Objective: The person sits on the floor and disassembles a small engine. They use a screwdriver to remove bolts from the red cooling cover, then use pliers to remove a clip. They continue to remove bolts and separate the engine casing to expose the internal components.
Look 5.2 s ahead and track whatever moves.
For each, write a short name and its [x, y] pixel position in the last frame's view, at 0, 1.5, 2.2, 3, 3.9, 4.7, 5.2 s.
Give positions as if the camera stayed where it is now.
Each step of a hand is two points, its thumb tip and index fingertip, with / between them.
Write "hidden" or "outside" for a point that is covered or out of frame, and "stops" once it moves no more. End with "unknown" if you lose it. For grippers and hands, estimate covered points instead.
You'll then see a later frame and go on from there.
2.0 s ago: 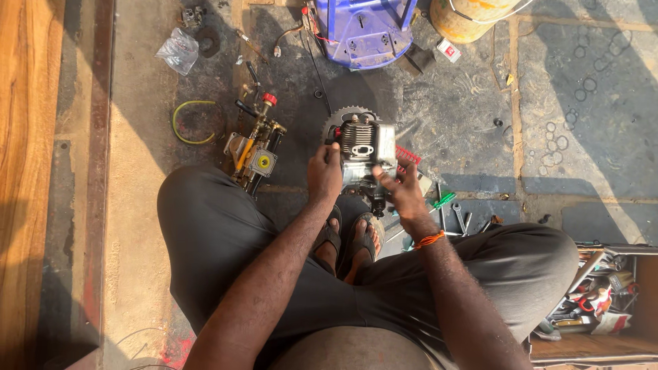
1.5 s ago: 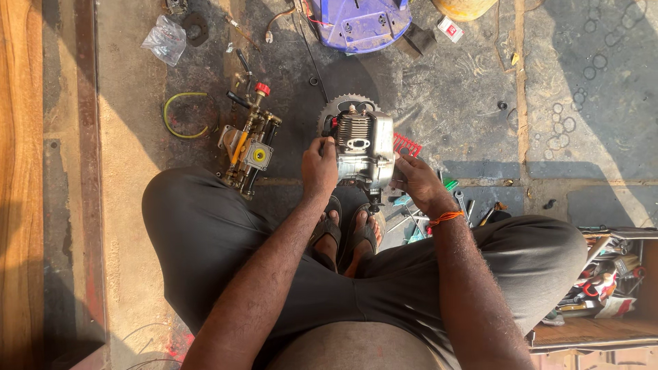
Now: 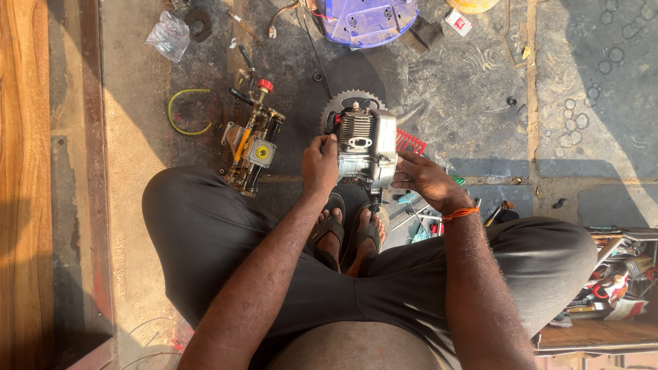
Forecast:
small silver finned engine: [364, 149] [363, 150] [362, 149] [364, 150] [388, 142] [360, 121] [362, 127]
left hand: [334, 132]/[337, 138] [332, 134]/[331, 143] [332, 135]/[332, 142] [333, 135]/[334, 143] [355, 136]/[346, 131] [377, 167]/[340, 137] [400, 184]/[352, 150]
right hand: [400, 157]/[391, 150] [394, 152]/[388, 152] [398, 155]/[389, 174] [397, 149]/[395, 175] [438, 130]/[409, 137] [370, 122]/[383, 86] [371, 118]/[394, 78]

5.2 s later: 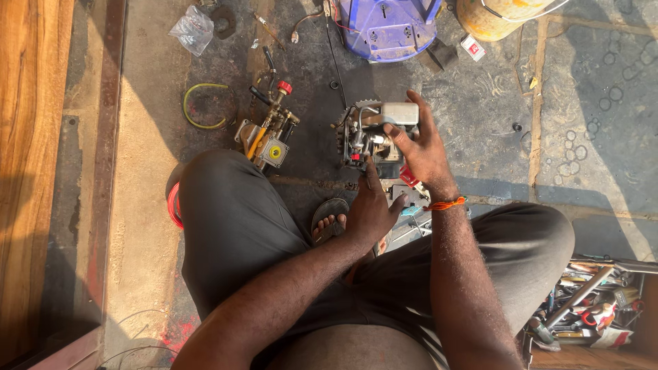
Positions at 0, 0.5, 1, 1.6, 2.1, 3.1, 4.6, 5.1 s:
small silver finned engine: [376, 137] [383, 142] [382, 141] [385, 137] [388, 157] [387, 137] [382, 149] [383, 149]
left hand: [407, 196]/[363, 158] [401, 198]/[370, 158] [341, 153]/[338, 148] [364, 128]/[358, 133] [375, 159]/[357, 156] [390, 157]/[357, 126] [379, 172]/[368, 146] [236, 84]/[219, 69]
right hand: [388, 128]/[411, 93] [398, 137]/[421, 119] [406, 142]/[430, 131] [371, 169]/[406, 141] [379, 188]/[386, 173] [398, 158]/[385, 150] [414, 180]/[431, 165] [522, 240]/[536, 208]

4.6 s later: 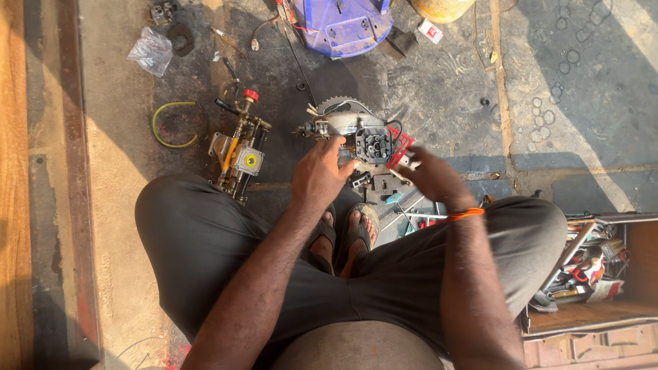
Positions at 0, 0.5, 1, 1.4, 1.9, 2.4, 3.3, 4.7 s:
teal T-handle screwdriver: [396, 202] [396, 202] [396, 202] [417, 188] [457, 159] [535, 104] [415, 122] [396, 122]
left hand: [357, 164]/[342, 140] [196, 97]/[177, 85] [200, 175]/[162, 159] [235, 202]/[201, 178] [117, 151]/[188, 138] [269, 104]/[267, 96] [386, 161]/[381, 126] [390, 167]/[383, 125]
right hand: [393, 168]/[407, 150] [500, 208]/[510, 176] [410, 221]/[418, 216] [409, 223]/[416, 218] [431, 216]/[436, 214] [549, 87]/[546, 82] [414, 120]/[425, 109] [379, 126]/[405, 115]

